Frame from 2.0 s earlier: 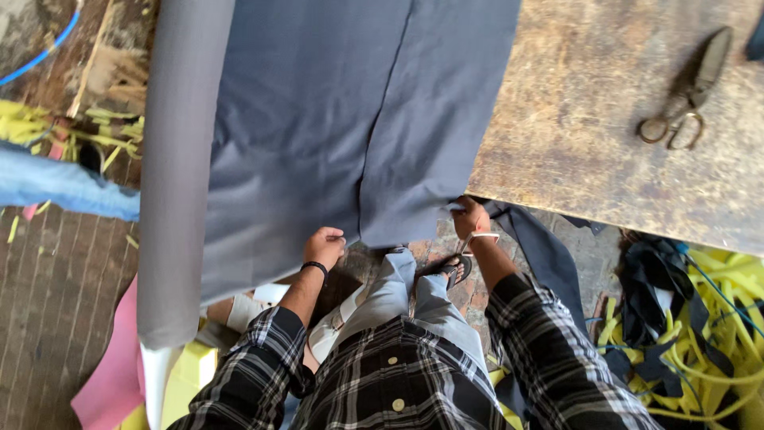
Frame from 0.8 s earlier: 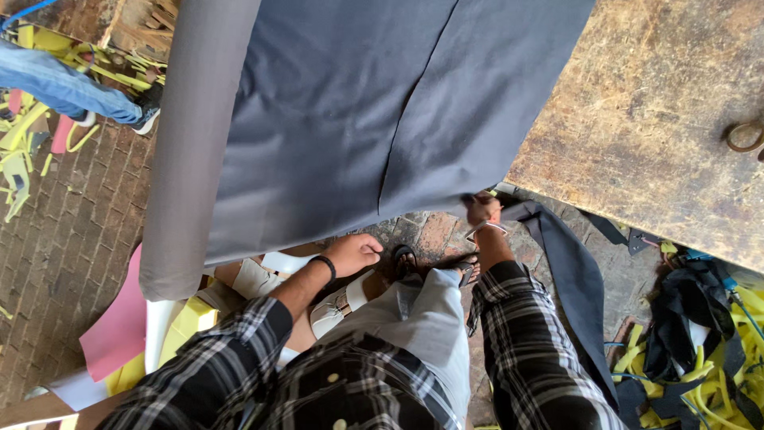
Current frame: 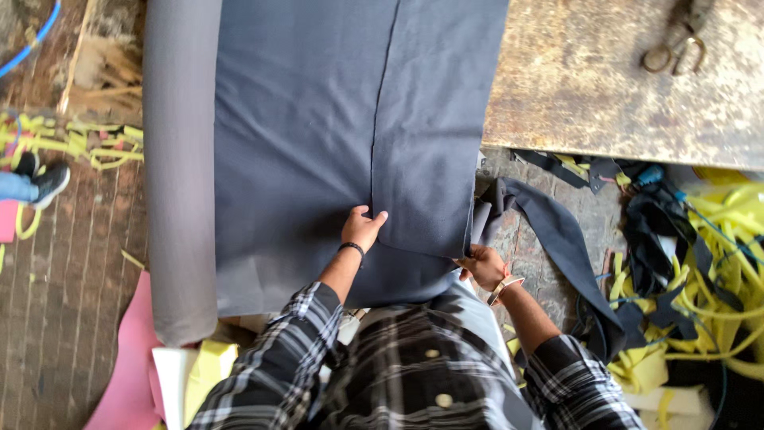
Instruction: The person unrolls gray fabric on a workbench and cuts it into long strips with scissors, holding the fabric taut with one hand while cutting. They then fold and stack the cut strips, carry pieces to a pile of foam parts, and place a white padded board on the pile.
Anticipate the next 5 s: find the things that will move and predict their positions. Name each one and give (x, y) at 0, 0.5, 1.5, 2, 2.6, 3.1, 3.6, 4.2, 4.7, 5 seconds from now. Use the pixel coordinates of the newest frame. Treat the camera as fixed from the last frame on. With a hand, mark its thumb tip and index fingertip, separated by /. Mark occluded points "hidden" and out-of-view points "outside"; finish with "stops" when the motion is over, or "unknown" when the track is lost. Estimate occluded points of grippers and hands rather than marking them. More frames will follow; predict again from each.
large metal scissors: (683, 33) (683, 33) (683, 33) (665, 29) (495, 261) (469, 253) (424, 250) (383, 256) stops
gray fabric roll with unrolled sheet: (286, 155) (290, 129) (273, 180) (283, 205) (294, 218) (298, 219) (294, 208) (286, 183) (264, 161) (268, 152)
gray fabric strip, double layer: (432, 125) (441, 98) (431, 87) stops
left hand: (386, 213)/(364, 206) (381, 224)/(375, 229) (429, 266)/(430, 259) (432, 263)/(428, 261) (443, 256)/(439, 252) (457, 257)/(455, 254) (461, 276)/(458, 268) (455, 301)/(455, 292) (390, 256)/(370, 254) (355, 228)/(349, 230)
right hand: (454, 259)/(452, 260) (459, 261)/(456, 259) (553, 113)/(547, 109) (635, 31)/(639, 46) (529, 277)/(535, 275) (511, 270)/(525, 259) (468, 264)/(487, 257) (426, 266)/(447, 263) (408, 270)/(432, 275) (405, 270)/(420, 280)

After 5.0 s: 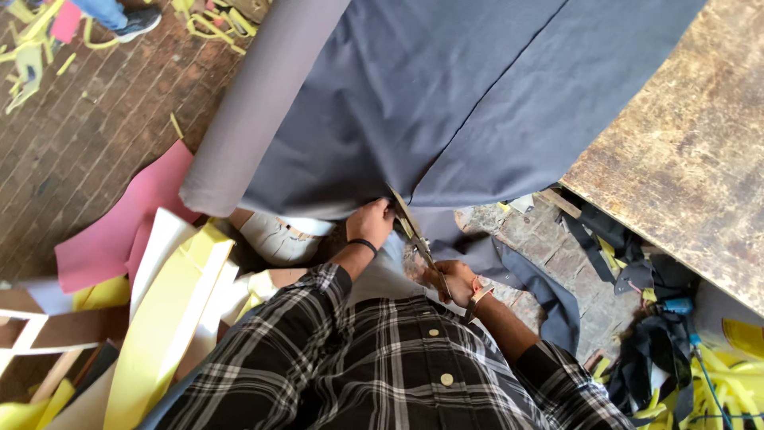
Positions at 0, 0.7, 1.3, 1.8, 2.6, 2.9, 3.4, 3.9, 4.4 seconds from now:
large metal scissors: (419, 242) (393, 261) (402, 240) (427, 206) (460, 166) (475, 153) (487, 129) (512, 92) (544, 57)
gray fabric roll with unrolled sheet: (358, 102) (391, 99) (400, 93) (406, 89) (427, 61) (447, 29) (452, 12) (457, 3) outside
left hand: (394, 209)/(388, 208) (382, 260)/(385, 258) (376, 248)/(377, 245) (370, 250)/(373, 248) (375, 249)/(376, 246) (455, 119)/(475, 85) (449, 127)/(489, 55) (460, 105)/(498, 30) (474, 92)/(506, 14)
right hand: (421, 269)/(428, 285) (359, 287)/(361, 296) (373, 257)/(371, 270) (395, 228)/(392, 244) (433, 191)/(428, 210) (443, 182)/(438, 202) (451, 160)/(442, 180) (469, 129)/(462, 155) (495, 97)/(482, 128)

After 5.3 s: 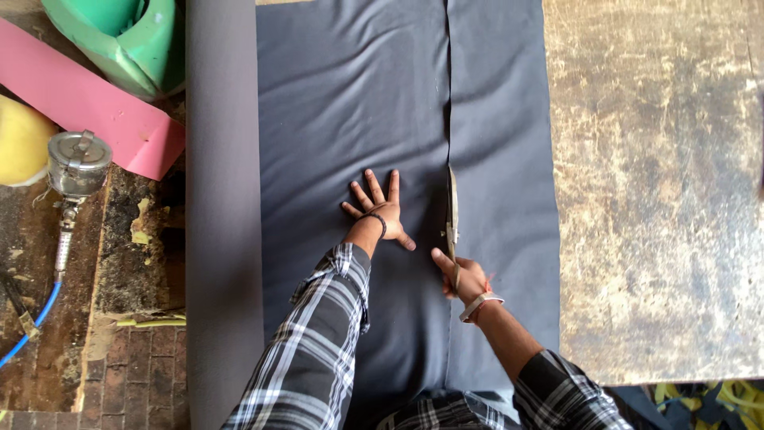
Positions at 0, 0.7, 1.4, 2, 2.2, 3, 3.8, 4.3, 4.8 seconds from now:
large metal scissors: (452, 225) (448, 155) (447, 99) (444, 51) (443, 56) outside (452, 4) (607, 212) (610, 251)
gray fabric roll with unrolled sheet: hidden (341, 99) (341, 54) (341, 10) (338, 5) outside outside (351, 150) (377, 272)
right hand: (435, 248)/(443, 273) (424, 192)/(432, 217) (424, 147)/(437, 170) (425, 96)/(438, 122) (423, 97)/(440, 121) (421, 44)/(434, 69) (437, 66)/(453, 90) (574, 240)/(578, 258) (591, 279)/(603, 271)

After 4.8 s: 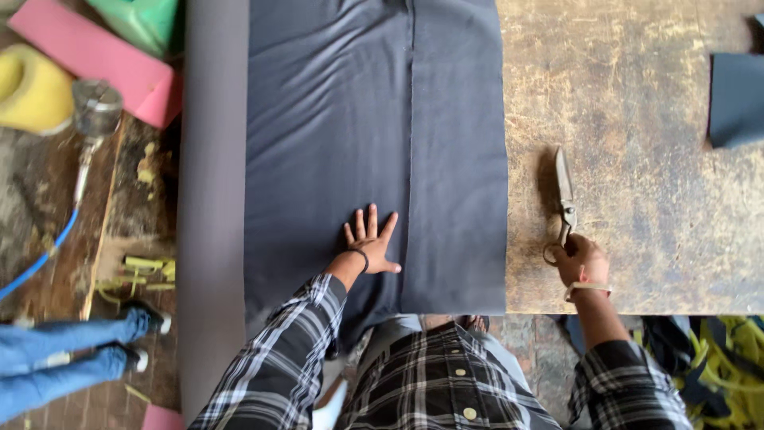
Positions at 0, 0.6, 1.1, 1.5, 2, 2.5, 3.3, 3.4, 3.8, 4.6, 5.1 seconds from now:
gray fabric roll with unrolled sheet: (310, 167) (312, 323) stops
gray fabric strip, double layer: (456, 155) (456, 155) (455, 186) (479, 189) (489, 210) (533, 319) (473, 171) (472, 173) (472, 167) (498, 208) (488, 200)
left hand: (398, 269)/(393, 210) (407, 339)/(397, 314) (412, 325)/(390, 300) (470, 296)/(451, 267) (467, 353)/(473, 330) outside/(521, 409) (454, 211)/(454, 200) (463, 248)/(461, 237) (480, 308)/(488, 265) (459, 177)/(466, 154) (557, 239)/(566, 228)
right hand: (556, 244)/(569, 237) (461, 293)/(464, 290) (478, 306)/(475, 295) (544, 295)/(529, 285) (563, 337)/(559, 305) (643, 398)/(624, 387) (526, 209)/(526, 205) (526, 250)/(535, 240) (528, 267)/(554, 245) (623, 246)/(609, 242) (719, 256)/(710, 258)

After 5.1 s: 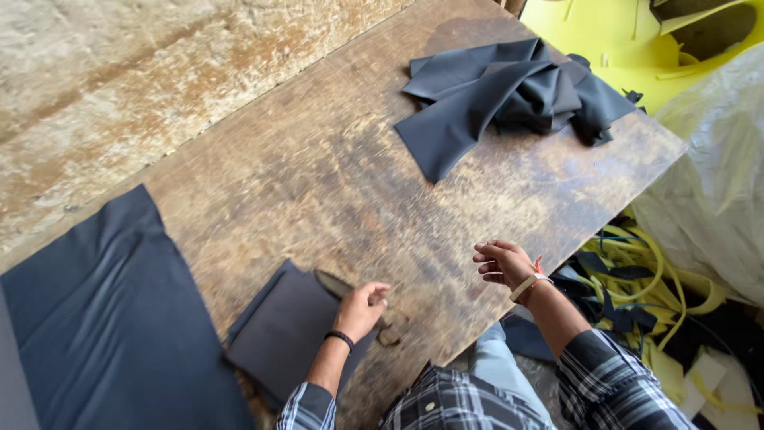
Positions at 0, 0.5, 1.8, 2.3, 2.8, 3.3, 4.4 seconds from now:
large metal scissors: (356, 301) (356, 301) (356, 301) (356, 301) (296, 242) (275, 211) (275, 211)
gray fabric strip, double layer: (286, 334) (286, 334) (286, 334) (286, 334) (286, 334) (300, 319) (219, 221)
long gray fabric strip: (472, 119) (466, 102) (477, 178) (439, 220) (441, 204) (432, 212) (456, 215)
left hand: (384, 303)/(386, 289) (439, 270)/(432, 260) (316, 287)/(288, 272) (394, 302)/(341, 295) (318, 263)/(288, 253) (292, 282)/(258, 265) (363, 277)/(357, 272)
right hand: (479, 245)/(479, 249) (450, 124)/(449, 119) (626, 81)/(655, 65) (467, 203)/(465, 192) (440, 258)/(435, 245) (414, 259)/(390, 230) (479, 245)/(486, 253)

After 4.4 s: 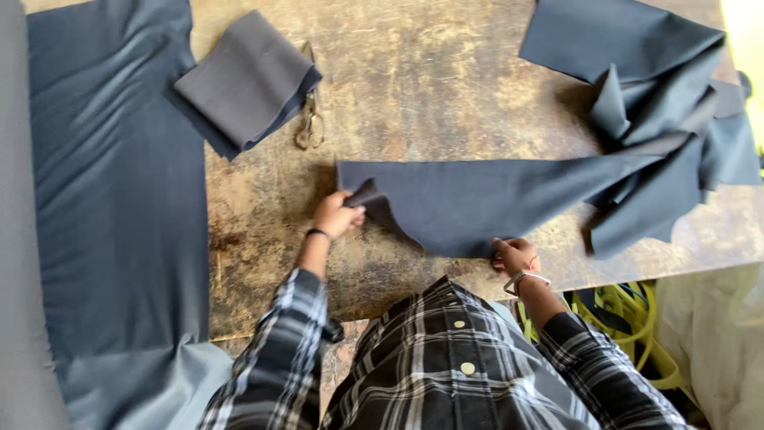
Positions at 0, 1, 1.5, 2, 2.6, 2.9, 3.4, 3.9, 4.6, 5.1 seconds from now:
long gray fabric strip: (489, 203) (352, 227) (424, 227) (448, 226) (453, 223) stops
long gray fabric strip: (639, 66) (639, 66) (639, 66) (639, 66) (639, 66) (641, 47) (631, 67) (551, 116) (424, 160) (405, 148)
left hand: (366, 208)/(363, 200) (115, 268)/(89, 253) (434, 248)/(435, 233) (460, 244)/(452, 231) (457, 249)/(452, 241) (464, 243)/(457, 233) (503, 184)/(525, 152) (496, 186)/(502, 178) (319, 230)/(315, 235) (242, 175)/(241, 176)
right hand: (493, 238)/(496, 248) (527, 229)/(522, 228) (601, 209)/(608, 204) (588, 217)/(582, 217) (603, 195)/(609, 182) (595, 113)/(596, 118) (532, 177)/(529, 173) (526, 85)/(494, 103) (426, 135)/(431, 138) (586, 86)/(595, 85)

